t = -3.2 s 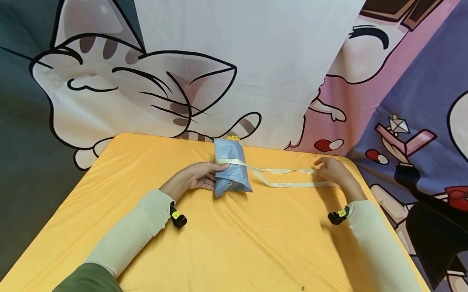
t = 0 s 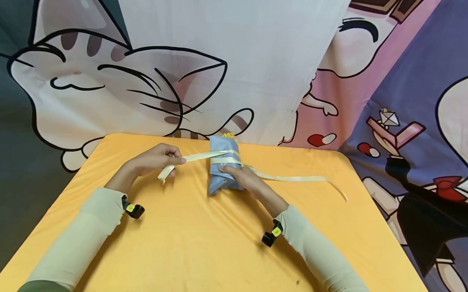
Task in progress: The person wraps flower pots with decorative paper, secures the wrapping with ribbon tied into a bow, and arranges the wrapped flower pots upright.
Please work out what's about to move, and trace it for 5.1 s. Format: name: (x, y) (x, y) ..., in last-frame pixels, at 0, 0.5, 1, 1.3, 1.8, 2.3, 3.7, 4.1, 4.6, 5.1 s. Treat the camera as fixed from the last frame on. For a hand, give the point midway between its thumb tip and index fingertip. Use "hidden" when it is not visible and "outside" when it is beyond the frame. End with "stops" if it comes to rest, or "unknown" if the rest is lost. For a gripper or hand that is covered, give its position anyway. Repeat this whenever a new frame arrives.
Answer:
left hand: (180, 164) (165, 173) (188, 159) (216, 167) (219, 167) (219, 169) stops
right hand: (223, 171) (224, 171) (224, 171) (224, 171) (225, 171) (225, 170) (234, 153) (238, 160) (238, 156) (238, 163)

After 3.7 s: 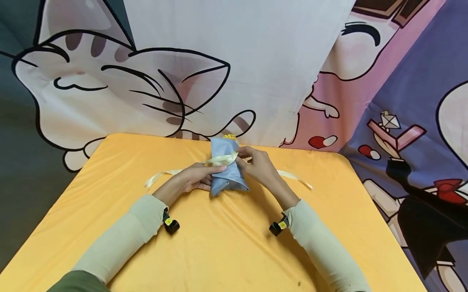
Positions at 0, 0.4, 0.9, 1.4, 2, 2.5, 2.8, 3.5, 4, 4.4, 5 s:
left hand: (220, 172) (220, 172) (220, 172) (221, 172) (220, 172) (220, 172) (220, 172) (221, 172) (213, 173) (217, 164) (218, 162)
right hand: (236, 154) (240, 161) (240, 157) (240, 164) (247, 155) (257, 168) (271, 162) (235, 158) (236, 162) (234, 164) (239, 166)

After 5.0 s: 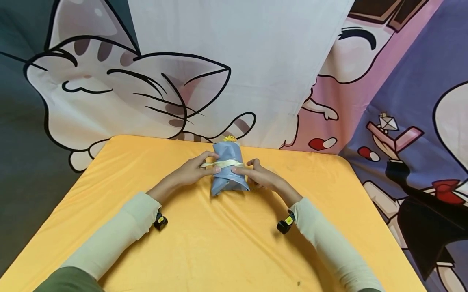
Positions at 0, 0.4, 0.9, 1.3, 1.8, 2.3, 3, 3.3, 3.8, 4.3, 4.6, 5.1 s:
left hand: (219, 163) (214, 164) (206, 170) (206, 171) (215, 160) (220, 170) (215, 160) (222, 155) stops
right hand: (239, 167) (245, 171) (252, 178) (253, 179) (248, 181) (253, 177) (224, 164) (224, 164) (224, 164) (225, 163) (235, 155) (279, 164)

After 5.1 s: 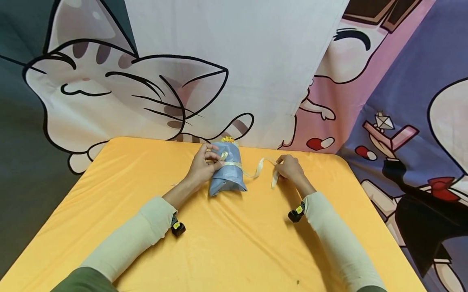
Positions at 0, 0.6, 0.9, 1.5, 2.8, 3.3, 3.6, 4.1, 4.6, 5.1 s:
cream satin ribbon: (234, 164) (234, 164) (221, 156) (226, 156) (224, 156) (221, 157) (222, 159) (219, 161) (221, 162) (224, 161)
left hand: (221, 156) (222, 160) (223, 160) (222, 161) (212, 151) (167, 147) (158, 150) (208, 161) (211, 171) (226, 191)
right hand: (277, 164) (245, 133) (216, 137) (221, 159) (228, 161) stops

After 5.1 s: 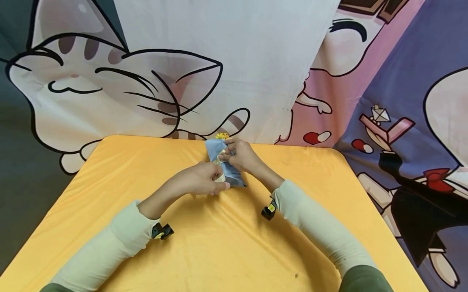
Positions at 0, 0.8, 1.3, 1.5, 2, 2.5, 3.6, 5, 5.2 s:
cream satin ribbon: (220, 158) (220, 161) (220, 161) (219, 160) (225, 162) (224, 156) (230, 162) stops
left hand: (223, 188) (259, 192) (256, 201) unknown
right hand: (221, 159) (222, 159) (221, 159) (221, 158) (222, 159) (219, 154) (267, 183) (276, 198) (278, 200)

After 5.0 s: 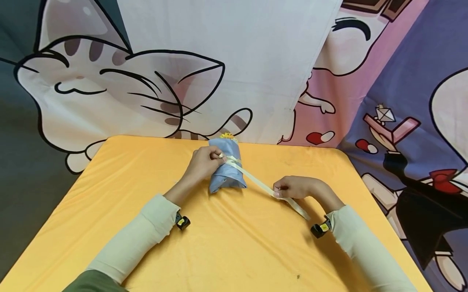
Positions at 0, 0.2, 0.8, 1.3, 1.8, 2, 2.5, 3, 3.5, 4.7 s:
cream satin ribbon: (233, 162) (232, 162) (232, 162) (227, 159) (224, 159) (225, 159) (223, 158) (221, 160) (221, 160) (226, 158)
right hand: (278, 198) (280, 200) (281, 187) (232, 158) (225, 154) (232, 160) (227, 160) (223, 156) (224, 159) (241, 152)

